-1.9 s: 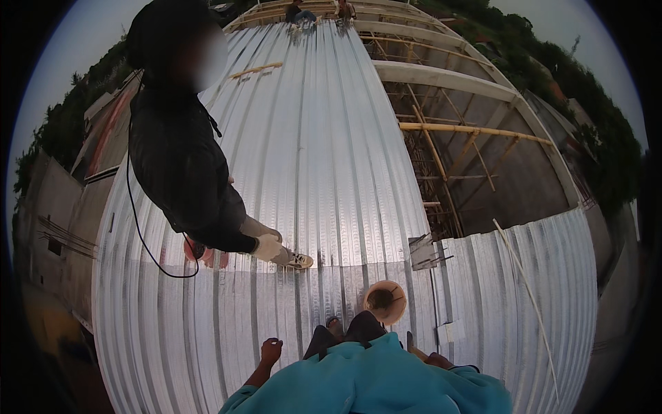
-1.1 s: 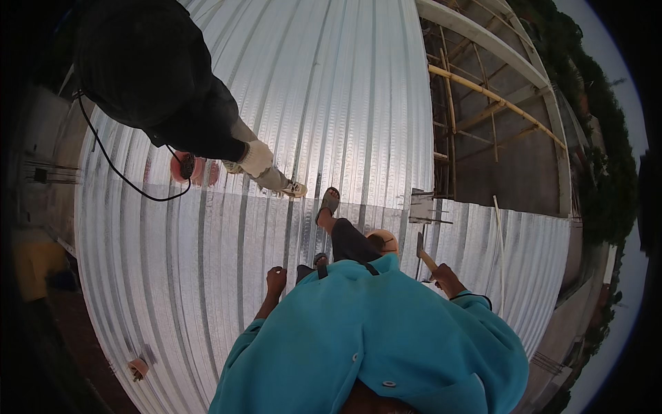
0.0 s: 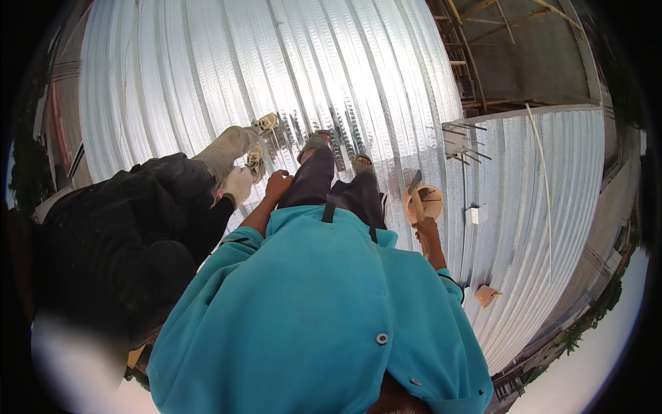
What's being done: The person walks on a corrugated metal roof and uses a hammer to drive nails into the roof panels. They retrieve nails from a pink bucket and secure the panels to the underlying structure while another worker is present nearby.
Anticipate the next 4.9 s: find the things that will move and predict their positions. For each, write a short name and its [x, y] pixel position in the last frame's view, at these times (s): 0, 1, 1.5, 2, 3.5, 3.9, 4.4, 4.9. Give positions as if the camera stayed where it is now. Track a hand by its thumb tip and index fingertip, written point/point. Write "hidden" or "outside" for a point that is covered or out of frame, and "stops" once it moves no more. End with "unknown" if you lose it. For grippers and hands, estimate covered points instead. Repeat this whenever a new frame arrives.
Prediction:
hatchet with wooden handle: [418, 204] [299, 255] [267, 207] [269, 181] [256, 144] stops
pink bucket of nails: [214, 204] [214, 204] [214, 204] [214, 204] [215, 204] [224, 190] [230, 177] [230, 171]
left hand: [291, 176]/[287, 174] [350, 145]/[350, 138] [369, 119]/[372, 112] [349, 83]/[351, 78] [320, 145]/[321, 151] [328, 152]/[334, 162] stops
right hand: [414, 224]/[418, 224] [285, 243]/[279, 244] [260, 183]/[254, 180] [261, 159]/[256, 156] [208, 195]/[205, 197] [217, 179]/[213, 180] [232, 155]/[231, 156] [226, 169]/[226, 173]

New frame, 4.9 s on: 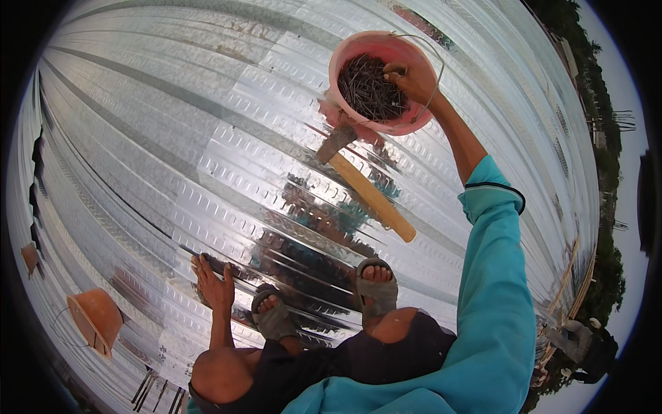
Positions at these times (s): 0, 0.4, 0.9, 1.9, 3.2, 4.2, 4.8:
hatchet with wooden handle: [361, 183] [361, 183] [361, 183] [361, 183] [363, 176] [343, 205] [209, 223]
metal nail: hidden hidden hidden [407, 85] [184, 237] [193, 234] [190, 229]
left hand: [226, 267]/[200, 255] [225, 270]/[208, 259] [227, 280]/[210, 270] [230, 277]/[214, 267] [184, 235]/[181, 235] [198, 226]/[196, 224] [193, 232]/[188, 229]
right hand: [391, 81]/[385, 73] [362, 75]/[352, 66] [374, 68]/[364, 59] [406, 67]/[397, 70] [361, 177]/[375, 149] [349, 222]/[353, 207] [233, 232]/[223, 198]

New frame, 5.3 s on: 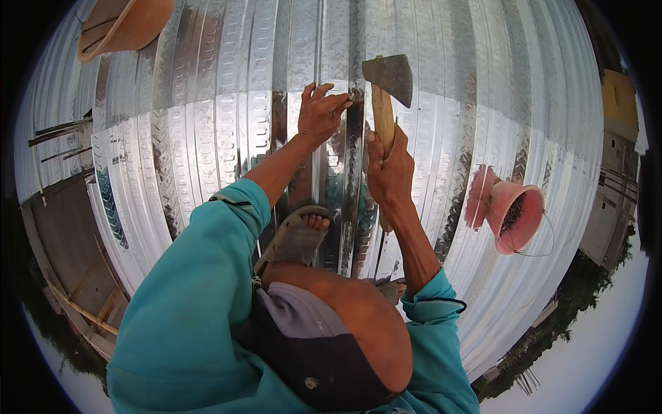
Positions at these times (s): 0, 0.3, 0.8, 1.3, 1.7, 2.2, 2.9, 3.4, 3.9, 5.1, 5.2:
hatchet with wooden handle: [385, 124] [371, 136] [383, 126] [368, 149] [420, 181] [391, 190] [380, 175] [393, 191] [398, 169] [358, 147] [359, 145]
metal nail: [350, 98] [350, 106] [351, 96] [343, 98] [341, 92] [535, 205] hidden hidden hidden hidden hidden
metal nail: hidden hidden hidden hidden hidden hidden hidden [492, 128] [293, 89] [291, 103] [292, 103]
left hand: [349, 103]/[348, 96] [351, 104]/[349, 98] [348, 102]/[346, 94] [342, 103]/[343, 96] [332, 84]/[331, 77] [546, 203]/[548, 191] [506, 197]/[505, 191] [488, 145]/[483, 138] [303, 88]/[300, 83] [289, 103]/[288, 97] [289, 103]/[288, 97]
right hand: [371, 136]/[389, 125] [364, 139]/[380, 140] [364, 139]/[381, 140] [362, 152]/[375, 158] [410, 180]/[410, 187] [389, 194]/[388, 197] [381, 192]/[380, 193] [386, 195]/[387, 198] [384, 174]/[392, 175] [347, 156]/[357, 152] [349, 153]/[358, 151]

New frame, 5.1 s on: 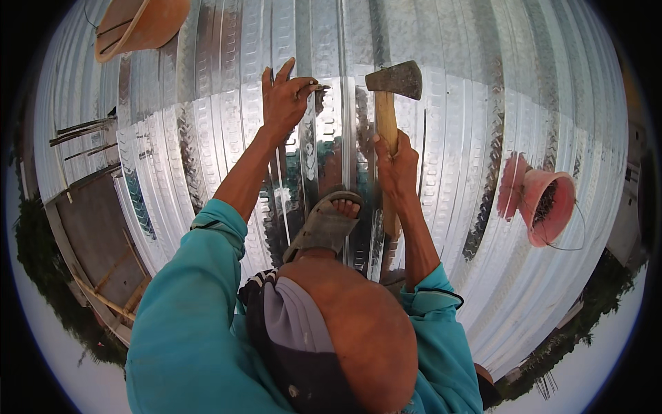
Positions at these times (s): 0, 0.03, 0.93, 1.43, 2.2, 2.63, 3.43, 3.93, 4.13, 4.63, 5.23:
hatchet with wooden handle: [387, 129] [388, 128] [357, 110] [357, 102] [398, 124] [377, 121] [368, 122] [384, 105] [370, 104] [369, 108] [377, 133]
metal nail: [318, 87] [318, 87] [317, 84] [316, 86] [319, 83] [306, 77] hidden hidden hidden hidden hidden
left hand: [315, 87]/[314, 82] [315, 87]/[314, 82] [315, 87]/[316, 83] [312, 89]/[313, 85] [317, 86]/[313, 80] [308, 77]/[306, 74] [349, 106]/[333, 97] [347, 98]/[330, 88] [348, 102]/[331, 92] [351, 106]/[335, 95] [348, 61]/[344, 42]
right hand: [376, 137]/[386, 134] [378, 135]/[388, 133] [346, 128]/[362, 117] [338, 116]/[360, 113] [383, 129]/[395, 134] [365, 131]/[379, 130] [362, 112]/[376, 96] [378, 109]/[394, 90] [365, 116]/[380, 93] [365, 125]/[379, 100] [368, 139]/[386, 112]

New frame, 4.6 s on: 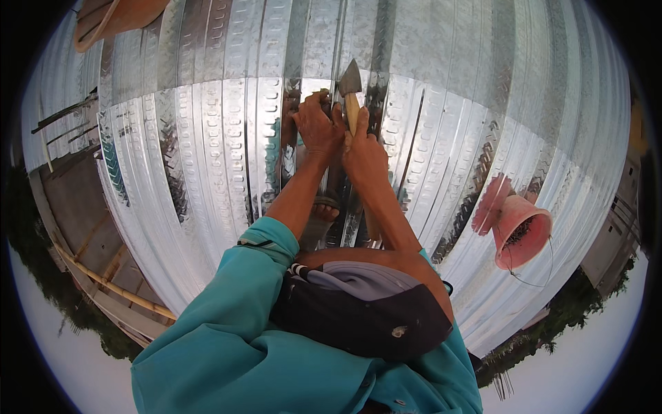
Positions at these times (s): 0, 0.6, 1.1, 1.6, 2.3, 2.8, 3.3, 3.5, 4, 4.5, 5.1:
hatchet with wooden handle: [354, 119] [359, 147] [332, 140] [345, 136] [345, 134] [350, 131] [312, 112] [325, 109] [323, 114] [402, 140] [393, 150]
metal nail: hidden hidden hidden hidden hidden hidden hidden hidden hidden [299, 104] [338, 76]
left hand: [336, 112]/[321, 98] [339, 64]/[338, 43] [356, 21]/[354, 2] [348, 21]/[353, 5] [342, 31]/[354, 12] [283, 90]/[244, 69] [288, 103]/[253, 78] [287, 104]/[252, 79] [292, 103]/[259, 79] [297, 101]/[301, 95] [341, 78]/[341, 73]
right hand: [347, 137]/[366, 111] [348, 152]/[371, 127] [325, 164]/[334, 130] [329, 152]/[354, 127] [337, 153]/[358, 124] [341, 130]/[361, 107] [301, 134]/[317, 98] [315, 138]/[333, 99] [311, 128]/[329, 94] [392, 142]/[417, 122] [384, 155]/[410, 136]

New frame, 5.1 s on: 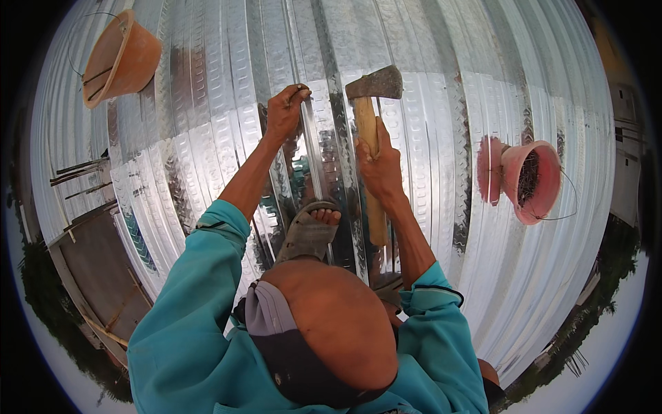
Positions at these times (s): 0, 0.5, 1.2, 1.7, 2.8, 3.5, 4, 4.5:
hatchet with wooden handle: [367, 135] [343, 122] [327, 110] [338, 101] [328, 124] [345, 128] [356, 140] [360, 137]
metal nail: [304, 91] [308, 99] [309, 100] [316, 98] [314, 103] [306, 103] [301, 103] [302, 98]
left hand: [306, 91]/[307, 88] [311, 98]/[309, 92] [310, 94]/[306, 88] [316, 100]/[312, 94] [315, 103]/[315, 97] [318, 102]/[316, 96] [304, 101]/[304, 99] [298, 93]/[296, 93]
right hand: [360, 141]/[379, 118] [334, 133]/[351, 107] [316, 122]/[333, 113] [317, 119]/[340, 101] [321, 139]/[338, 135] [331, 136]/[345, 133] [342, 139]/[356, 138] [343, 142]/[355, 144]

